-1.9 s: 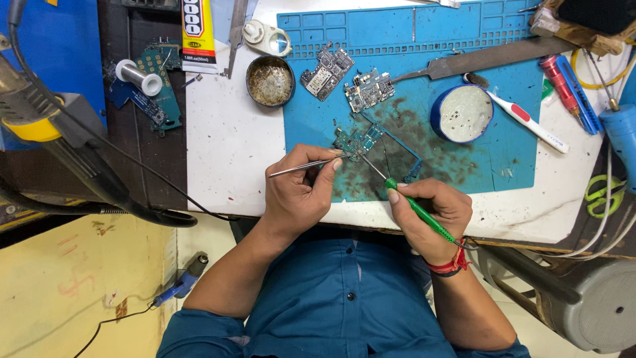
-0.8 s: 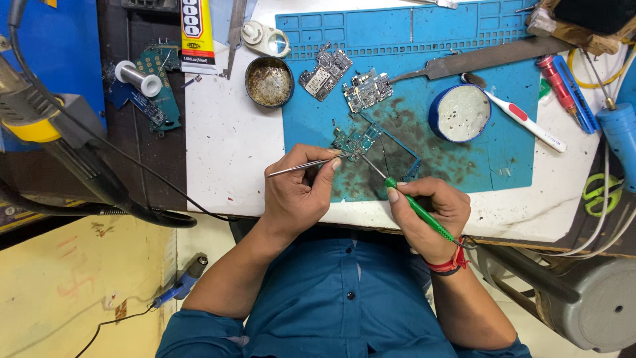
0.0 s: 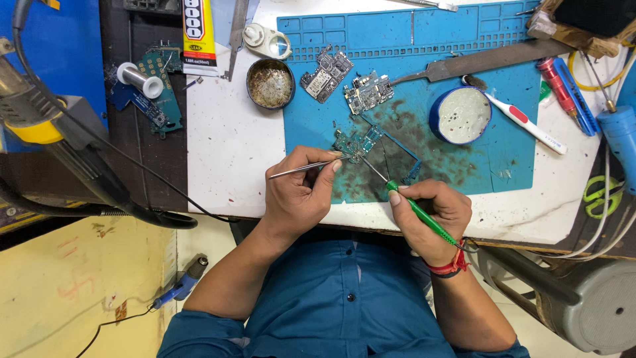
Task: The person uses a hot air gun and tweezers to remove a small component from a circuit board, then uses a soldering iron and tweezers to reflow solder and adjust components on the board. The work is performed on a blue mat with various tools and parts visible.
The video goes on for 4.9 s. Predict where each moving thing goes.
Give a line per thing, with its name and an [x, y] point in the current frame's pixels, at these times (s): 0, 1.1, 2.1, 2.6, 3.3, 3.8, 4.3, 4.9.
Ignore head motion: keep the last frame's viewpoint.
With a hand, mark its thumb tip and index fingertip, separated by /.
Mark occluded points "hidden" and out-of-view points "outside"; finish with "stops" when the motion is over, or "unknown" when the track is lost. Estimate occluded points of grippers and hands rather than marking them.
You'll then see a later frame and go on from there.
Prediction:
metal tweezers: [310, 166] [310, 166] [309, 166] [309, 166] [310, 166] [285, 162] [254, 169] [262, 167]
green soldering iron: [412, 205] [413, 204] [412, 203] [412, 202] [411, 201] [401, 181] [369, 186] [365, 179]
teal circuit board with long thin arm: [366, 141] [366, 141] [366, 141] [366, 141] [366, 141] [366, 141] [342, 171] [344, 153]
left hand: [338, 162]/[334, 157] [337, 161]/[333, 157] [336, 161]/[332, 157] [337, 161]/[333, 156] [337, 161]/[333, 156] [316, 157]/[307, 149] [280, 160]/[269, 154] [292, 159]/[279, 151]
right hand: [396, 193]/[404, 190] [398, 193]/[405, 190] [397, 192]/[404, 189] [396, 192]/[403, 188] [396, 192]/[402, 189] [367, 189]/[390, 158] [348, 196]/[350, 166] [351, 185]/[351, 156]

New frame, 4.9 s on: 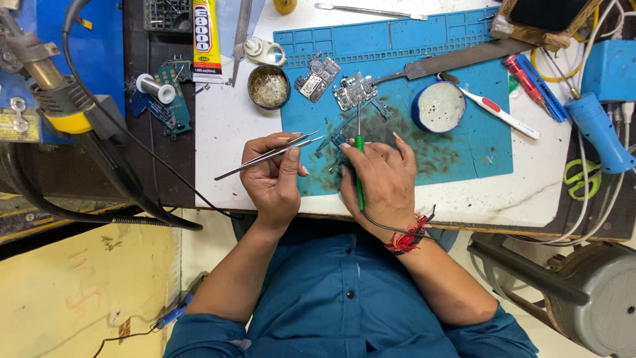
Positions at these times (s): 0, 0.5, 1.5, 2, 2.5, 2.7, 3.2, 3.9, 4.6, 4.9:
metal tweezers: [268, 156] [299, 156] [316, 162] stops
green soldering iron: [359, 164] [390, 170] [402, 201] stops
left hand: [294, 149]/[283, 142] [326, 154]/[320, 148] [341, 157]/[335, 155] stops
right hand: [348, 172]/[345, 142] [374, 176]/[383, 144] [388, 191]/[396, 188] stops

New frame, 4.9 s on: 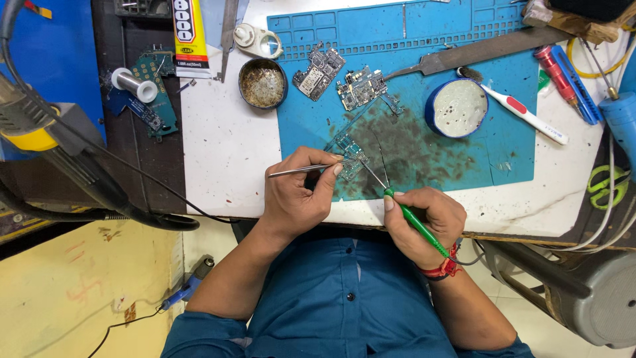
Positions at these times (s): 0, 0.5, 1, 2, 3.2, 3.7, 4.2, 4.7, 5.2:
metal tweezers: [310, 168] [309, 168] [309, 167] [309, 168] [250, 164] [294, 161] [307, 162] stops
green soldering iron: [405, 211] [406, 210] [405, 209] [404, 208] [392, 186] [402, 174] [415, 184] stops
teal circuit board with long thin arm: [349, 147] [349, 147] [349, 147] [349, 147] [339, 170] [351, 152] stops
left hand: [337, 164]/[332, 161] [337, 163]/[333, 161] [337, 163]/[332, 161] [337, 163]/[333, 161] [279, 155]/[266, 149] [324, 157]/[317, 150] [334, 156]/[330, 152] stops
right hand: [390, 197]/[400, 197] [390, 197]/[400, 198] [389, 195]/[398, 194] [389, 197]/[397, 196] [351, 203]/[375, 169] [382, 181]/[402, 142] [398, 173]/[407, 167] stops

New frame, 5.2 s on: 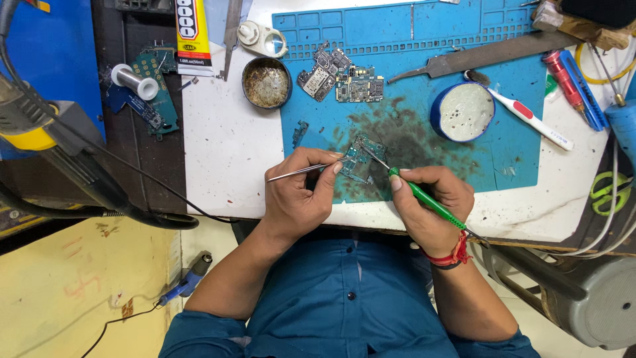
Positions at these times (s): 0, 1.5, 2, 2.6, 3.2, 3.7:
metal tweezers: [309, 169] [273, 175] [289, 166] [297, 165] stops
green soldering iron: [414, 190] [386, 160] [413, 177] [392, 205] stops
left hand: [337, 163]/[333, 159] [303, 163]/[291, 158] [322, 160]/[319, 157] stops
right hand: [396, 179]/[405, 174] [347, 172]/[376, 135] [406, 186]/[414, 150] [377, 195]/[386, 190] stops

